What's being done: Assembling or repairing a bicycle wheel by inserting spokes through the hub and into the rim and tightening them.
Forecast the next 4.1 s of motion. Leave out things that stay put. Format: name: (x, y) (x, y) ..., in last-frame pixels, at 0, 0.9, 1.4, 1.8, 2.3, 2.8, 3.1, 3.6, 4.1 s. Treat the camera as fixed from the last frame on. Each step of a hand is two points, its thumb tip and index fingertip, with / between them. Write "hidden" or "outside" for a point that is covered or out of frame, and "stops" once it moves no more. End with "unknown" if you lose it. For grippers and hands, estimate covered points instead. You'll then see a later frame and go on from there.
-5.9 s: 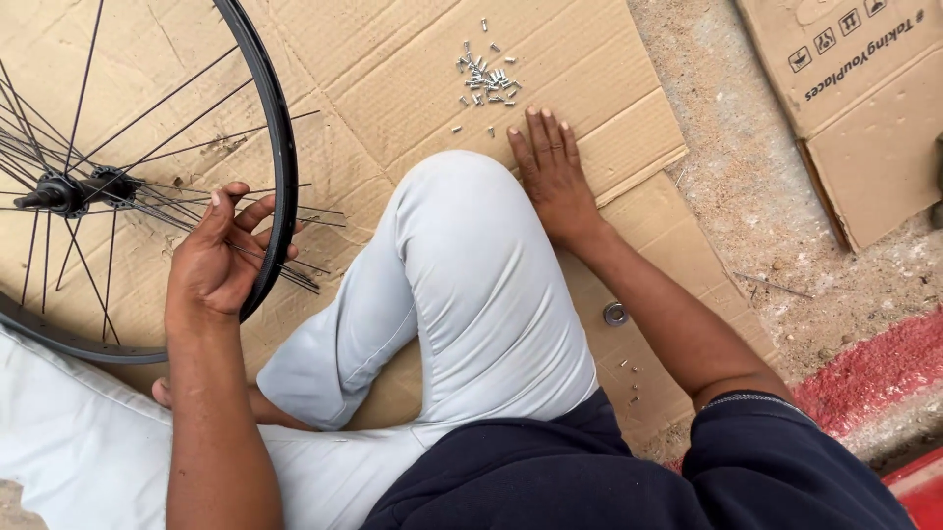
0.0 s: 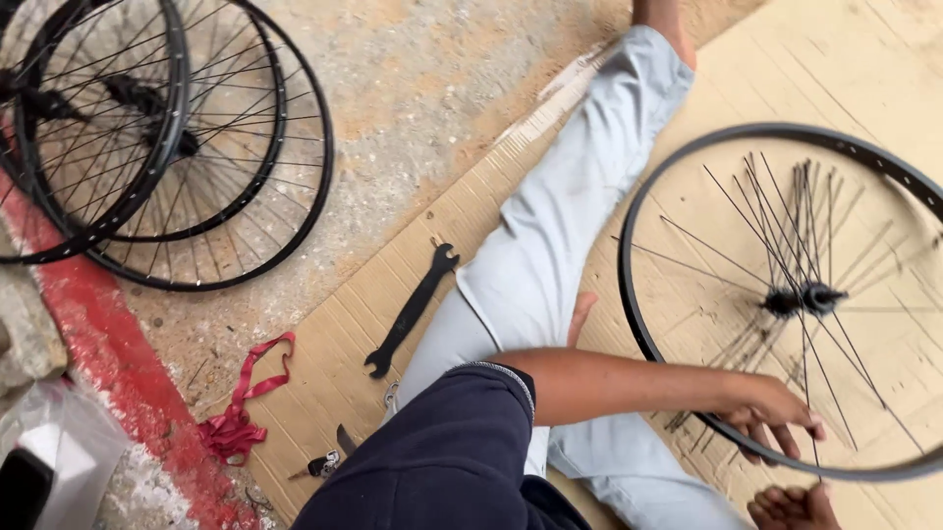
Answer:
black spoked bicycle wheel: (803, 299) (681, 325) (688, 326) (695, 314) (701, 316) (703, 313) (707, 315) (712, 309) (722, 316)
left hand: (808, 419)/(808, 441) (760, 373)/(759, 384) (778, 368)/(782, 384) (778, 362)/(785, 379) (784, 363)/(791, 382) (782, 364)/(788, 382) (784, 364)/(791, 382) (780, 363)/(784, 382) (734, 359)/(725, 374)

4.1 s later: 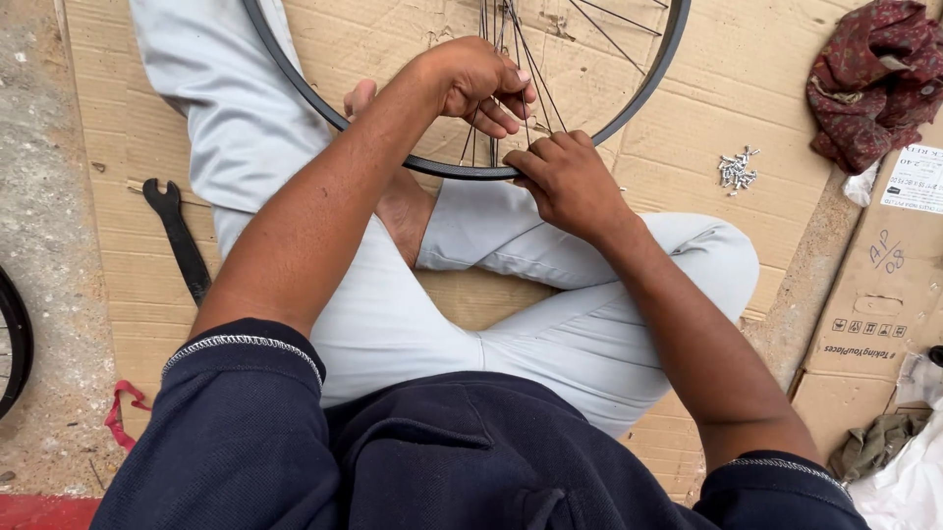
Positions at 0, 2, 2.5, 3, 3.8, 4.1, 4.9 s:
black spoked bicycle wheel: (479, 29) outside (506, 16) (423, 105) (463, 128) (475, 117) (477, 110)
silver spoke nipple: hidden hidden hidden hidden (639, 211) (607, 200) (605, 200)
left hand: (527, 77)/(527, 102) (385, 173)/(397, 155) (480, 114)/(469, 106) (533, 72)/(545, 80) (568, 122)/(576, 129) (579, 141)/(586, 157) (573, 143)/(585, 154)

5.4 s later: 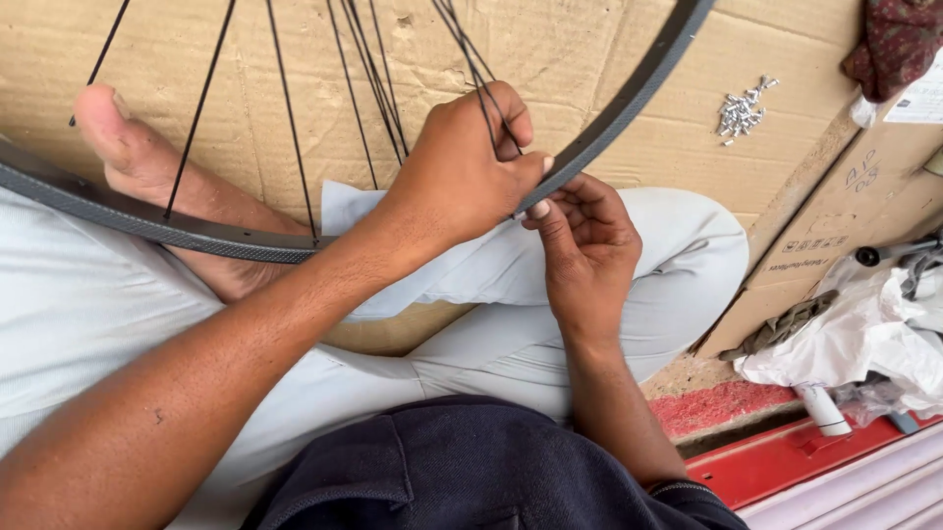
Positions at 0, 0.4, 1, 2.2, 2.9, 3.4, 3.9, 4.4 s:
black spoked bicycle wheel: (339, 66) (354, 16) outside outside outside outside outside outside
silver spoke nipple: hidden hidden hidden (502, 185) (518, 180) (509, 181) (520, 168) (511, 163)
left hand: (539, 168)/(516, 152) (524, 159)/(515, 140) (524, 132)/(505, 102) (527, 66)/(494, 70) (520, 62)/(502, 68) (514, 51)/(496, 54) (496, 145)/(479, 121) (504, 144)/(495, 117)
right hand: (544, 201)/(555, 178) (745, 108)/(748, 109) (751, 74)/(747, 67) (518, 195)/(513, 182) (518, 180)/(535, 180) (518, 176)/(550, 175) (523, 159)/(534, 145) (516, 153)/(520, 140)

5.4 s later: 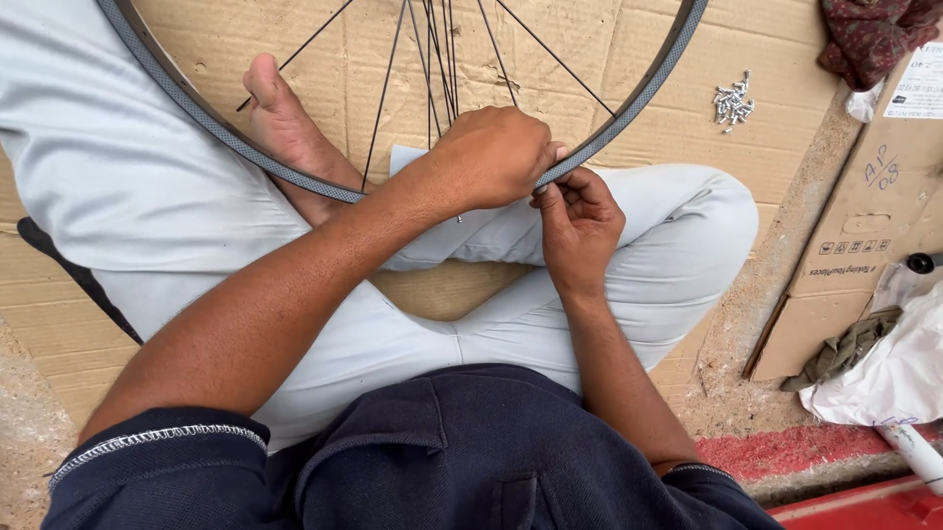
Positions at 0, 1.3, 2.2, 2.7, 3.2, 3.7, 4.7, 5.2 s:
black spoked bicycle wheel: (413, 37) (450, 4) outside outside (417, 0) (411, 40) (389, 41) (390, 28)
silver spoke nipple: hidden hidden hidden hidden hidden hidden (637, 135) (556, 140)
left hand: (559, 155)/(530, 163) (227, 48)/(252, 18) (498, 33)/outside (510, 10)/outside (502, 12)/outside (525, 71)/(537, 63) (537, 83)/(541, 102) (540, 81)/(541, 103)
right hand: (547, 179)/(553, 168) (435, 191)/(425, 177) unknown

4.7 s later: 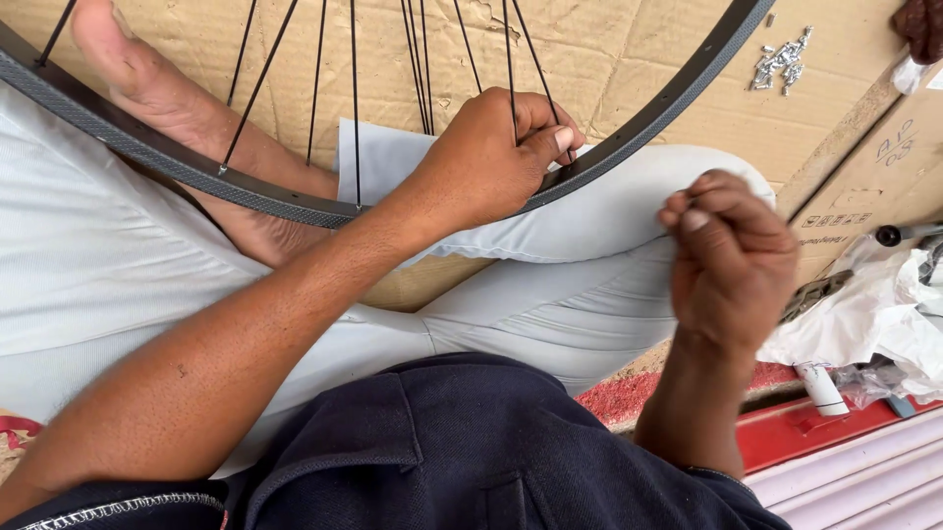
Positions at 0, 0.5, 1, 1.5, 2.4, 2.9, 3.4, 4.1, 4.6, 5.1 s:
black spoked bicycle wheel: (376, 52) (379, 34) (376, 23) (378, 10) outside (396, 3) (383, 18) (380, 42) (365, 16) (357, 9)
silver spoke nipple: (682, 211) (584, 197) (583, 199) (590, 195) (597, 191) hidden hidden hidden hidden hidden
silver spoke nipple: hidden hidden hidden hidden hidden hidden hidden (529, 254) (534, 212) (531, 212)
left hand: (573, 135)/(572, 150) (579, 137)/(574, 157) (581, 142)/(575, 159) (581, 142)/(580, 155) (589, 165)/(569, 170) (582, 154)/(561, 163) (592, 156)/(569, 159) (561, 145)/(531, 132) (559, 139)/(529, 107) (557, 133)/(527, 104)
right hand: (698, 206)/(710, 193) (584, 190)/(612, 185) (584, 190)/(614, 185) (586, 188)/(612, 185) (595, 189)/(621, 184) (745, 87)/(753, 78) (717, 35)/(714, 38) (537, 247)/(539, 239) (537, 208)/(555, 213) (538, 205)/(556, 211)

